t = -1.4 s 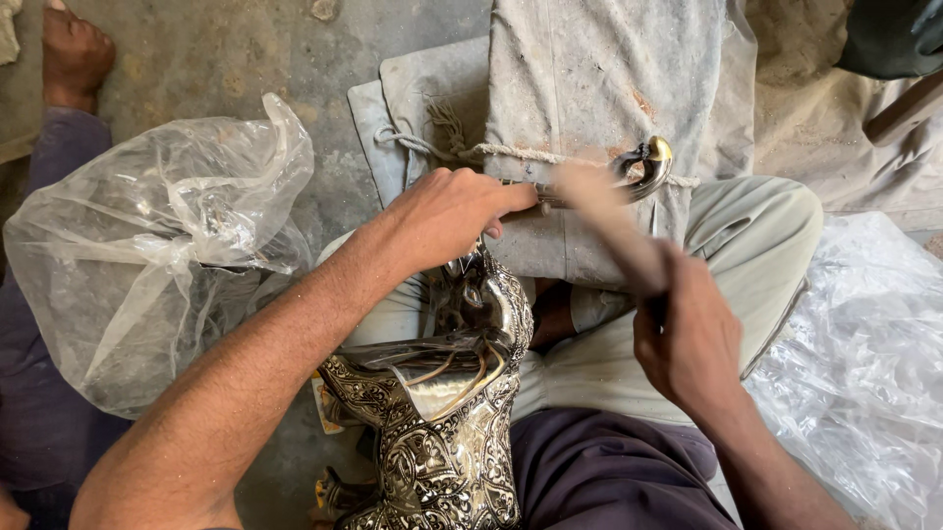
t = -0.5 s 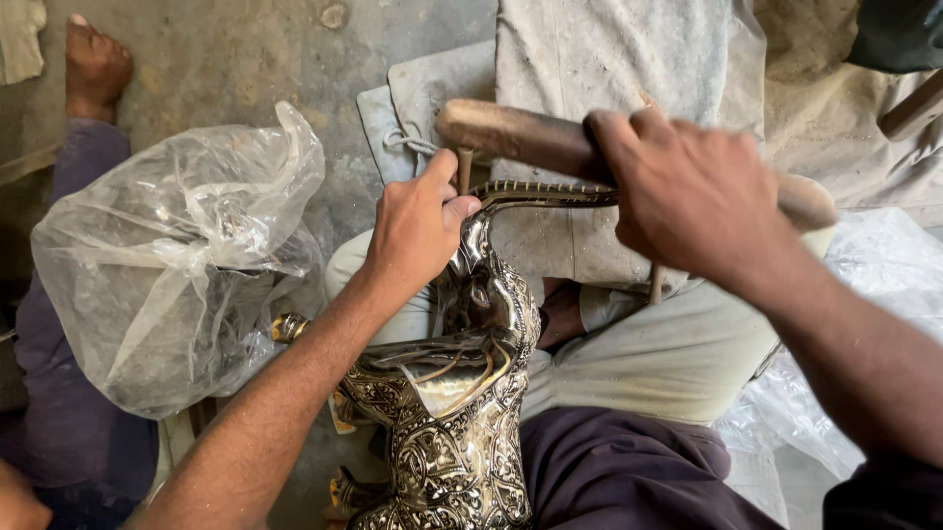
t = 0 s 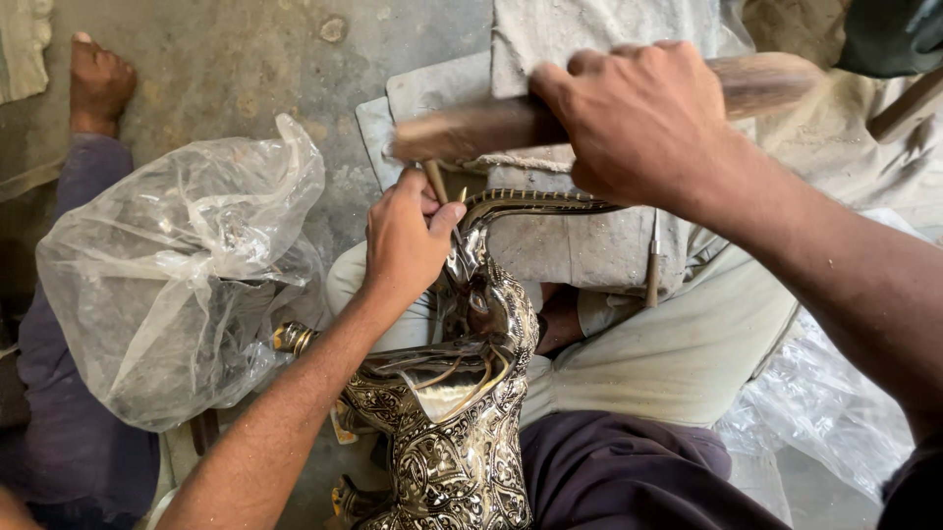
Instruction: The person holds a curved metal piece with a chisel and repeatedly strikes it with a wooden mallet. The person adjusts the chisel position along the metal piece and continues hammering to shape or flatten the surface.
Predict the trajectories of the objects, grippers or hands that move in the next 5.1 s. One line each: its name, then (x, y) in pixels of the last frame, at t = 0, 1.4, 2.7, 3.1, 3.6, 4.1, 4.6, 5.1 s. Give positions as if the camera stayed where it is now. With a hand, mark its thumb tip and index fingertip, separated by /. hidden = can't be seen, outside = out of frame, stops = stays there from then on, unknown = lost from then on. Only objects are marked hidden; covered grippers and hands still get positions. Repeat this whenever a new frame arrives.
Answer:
wooden mallet bar: (604, 107) (700, 206) (693, 201) (747, 190) (709, 197) (700, 190) (671, 181) (682, 166)
small metal chisel: (438, 185) (539, 196) (515, 198) (513, 191) (511, 183) (507, 190) (501, 187) (495, 183)
left hand: (459, 209)/(434, 198) (531, 211)/(546, 176) (527, 216)/(520, 176) (514, 217)/(507, 196) (524, 205)/(514, 166) (519, 207)/(511, 178) (504, 211)/(485, 193) (512, 207)/(498, 172)
right hand: (594, 118)/(574, 96) (717, 218)/(728, 177) (707, 198)/(702, 159) (711, 175)/(713, 145) (720, 198)/(724, 163) (700, 197)/(696, 156) (694, 185)/(685, 152) (699, 194)/(711, 150)

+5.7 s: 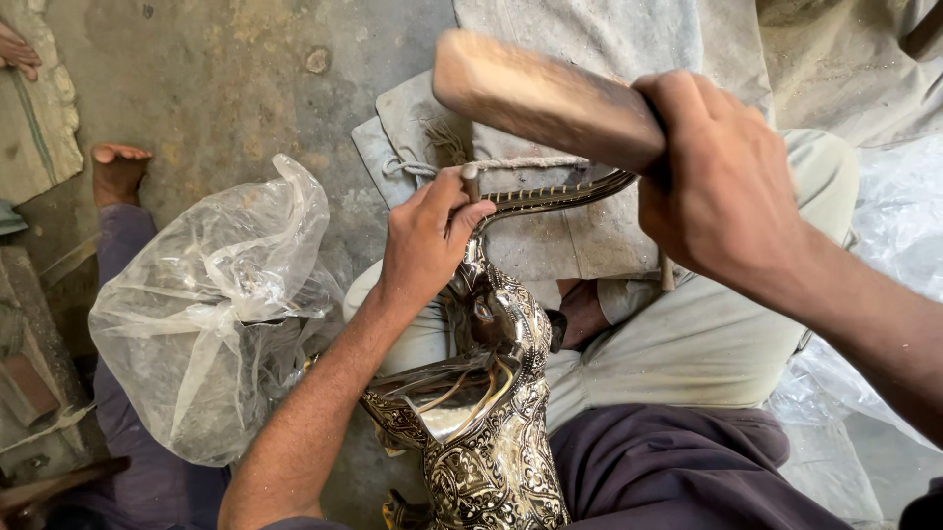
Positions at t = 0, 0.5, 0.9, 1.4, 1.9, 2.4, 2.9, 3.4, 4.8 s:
wooden mallet bar: (604, 125) (656, 152) (658, 199) (675, 201) (678, 237) (714, 210) (598, 172) (637, 182) (584, 285)
small metal chisel: (473, 188) (468, 197) (446, 173) (506, 179) (522, 200) (511, 189) (480, 174) (484, 179) (531, 238)
left hand: (491, 205)/(471, 183) (490, 211)/(462, 198) (477, 189)/(455, 159) (498, 203)/(507, 159) (489, 207)/(523, 184) (473, 199)/(508, 176) (493, 198)/(474, 159) (498, 207)/(487, 164) (493, 229)/(523, 223)
right hand: (663, 153)/(649, 110) (662, 138)/(647, 110) (682, 220)/(693, 174) (645, 297)/(691, 204) (622, 314)/(674, 238) (624, 286)/(679, 213) (673, 222)/(639, 129) (650, 277)/(671, 198) (576, 338)/(621, 284)

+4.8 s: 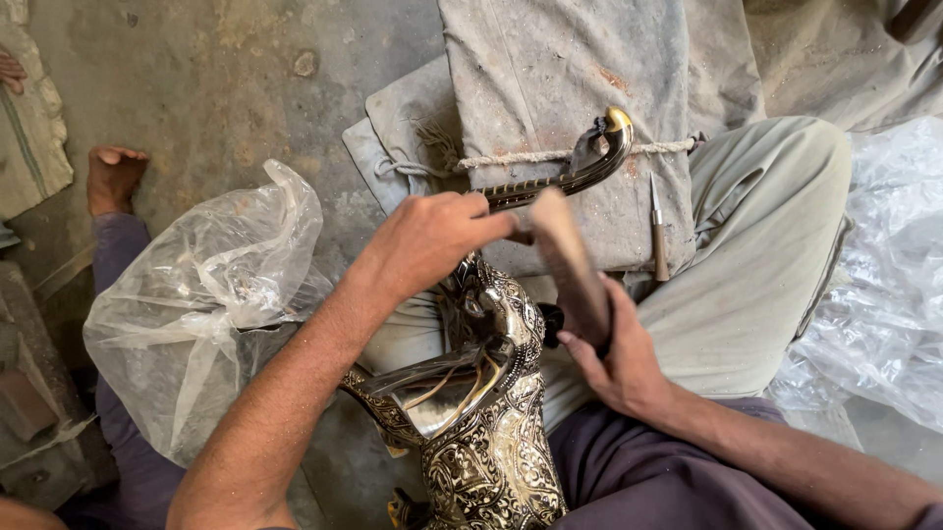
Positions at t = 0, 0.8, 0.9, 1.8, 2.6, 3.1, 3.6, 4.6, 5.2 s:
wooden mallet bar: (575, 280) (618, 149) (596, 205) (631, 219) (606, 287) (673, 184) (613, 170) (640, 194) (609, 255)
small metal chisel: (517, 236) (463, 183) (469, 189) (497, 203) (488, 232) (471, 196) (438, 176) (469, 192) (449, 192)
left hand: (479, 228)/(508, 221) (471, 210)/(459, 171) (471, 211)/(461, 175) (474, 222)/(492, 197) (458, 227)/(489, 222) (461, 217)/(464, 189) (461, 203)/(444, 179) (481, 210)/(465, 177) (481, 223)/(499, 193)
right hand: (569, 333)/(611, 277) (627, 248)/(635, 152) (634, 254)/(635, 164) (618, 300)/(659, 223) (565, 335)/(613, 284) (618, 273)/(662, 194) (653, 250)/(647, 158) (662, 214)/(640, 134) (651, 315)/(664, 229)

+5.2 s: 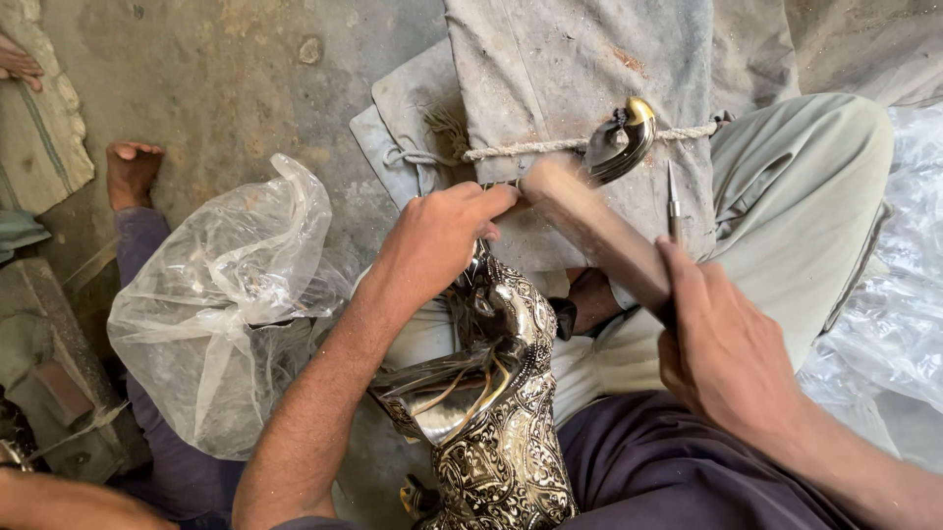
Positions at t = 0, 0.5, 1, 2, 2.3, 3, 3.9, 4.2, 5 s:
wooden mallet bar: (626, 258) (665, 234) (662, 172) (615, 163) (614, 242) (603, 106) (629, 208) (618, 155) (604, 101)
small metal chisel: (458, 192) (440, 192) (463, 191) (481, 203) (473, 200) (454, 192) (461, 197) (450, 201) (459, 194)
left hand: (492, 223)/(511, 192) (463, 215)/(440, 191) (478, 216)/(451, 189) (486, 230)/(475, 196) (475, 226)/(482, 204) (474, 220)/(450, 208) (477, 224)/(461, 209) (477, 222)/(448, 217) (484, 222)/(459, 214)
right hand: (670, 322)/(687, 233) (680, 314)/(694, 222) (679, 187)/(652, 106) (670, 239)/(651, 154) (661, 283)/(656, 205) (656, 199)/(647, 107) (683, 268)/(671, 192) (676, 214)/(657, 114) (666, 150)/(646, 56)

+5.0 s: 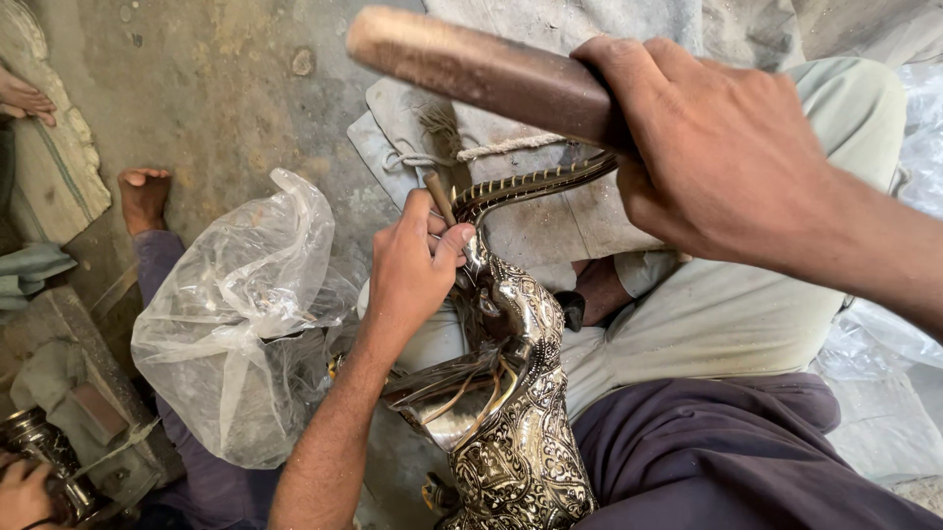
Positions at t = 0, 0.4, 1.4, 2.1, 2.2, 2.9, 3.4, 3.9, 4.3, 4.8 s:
wooden mallet bar: (560, 96) (578, 168) (687, 193) (867, 160) (838, 157) (937, 74) (902, 22) (910, 77) (913, 84) (872, 50)
small metal chisel: (441, 200) (482, 203) (498, 207) (415, 172) (437, 160) (641, 102) (636, 96) (635, 112) (632, 113) (639, 104)
left hand: (469, 225)/(443, 219) (489, 232)/(469, 208) (480, 233)/(489, 204) (441, 188)/(424, 160) (460, 178)/(444, 150) (657, 136)/(651, 65) (654, 129)/(649, 63) (649, 133)/(650, 72) (647, 137)/(646, 75) (649, 137)/(647, 84)
right hand: (631, 140)/(596, 44) (660, 218)/(625, 139) (673, 290)/(692, 205) (787, 245)/(841, 198) (786, 241)/(839, 194) (928, 128)/outside (926, 62)/outside (898, 86)/(937, 36) (894, 97)/(935, 53) (918, 103)/(942, 41)

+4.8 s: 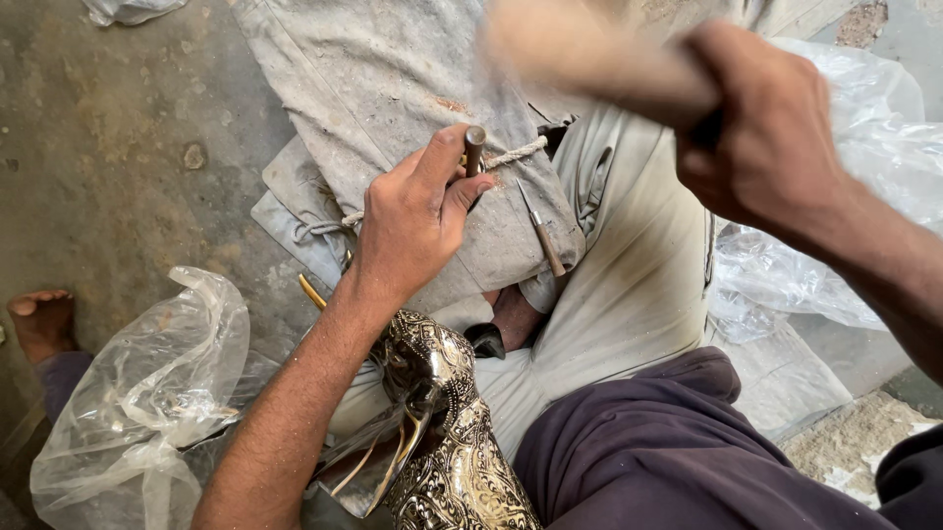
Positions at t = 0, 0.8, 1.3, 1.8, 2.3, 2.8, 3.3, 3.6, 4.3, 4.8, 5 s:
wooden mallet bar: (641, 77) (645, 75) (653, 109) (649, 78) (649, 118) (671, 85) (668, 88) (632, 108) (636, 190) (639, 153) (640, 152)
small metal chisel: (473, 153) (472, 161) (467, 167) (466, 169) (469, 181) (468, 180) (468, 189) (465, 191) (466, 196) (448, 199) (442, 199)
left hand: (492, 179)/(473, 135) (488, 187)/(470, 142) (486, 192)/(465, 148) (484, 193)/(467, 142) (480, 198)/(467, 147) (485, 206)/(466, 166) (476, 211)/(470, 161) (466, 211)/(466, 162) (455, 218)/(460, 170) (459, 221)/(445, 177) (459, 220)/(436, 179)
right hand: (689, 112)/(684, 63) (692, 107)/(682, 55) (682, 131)/(670, 57) (679, 125)/(656, 39) (665, 124)/(640, 41) (665, 130)/(661, 24) (660, 132)/(658, 39) (671, 126)/(638, 56) (684, 208)/(654, 136) (695, 220)/(687, 121) (712, 197)/(685, 112)

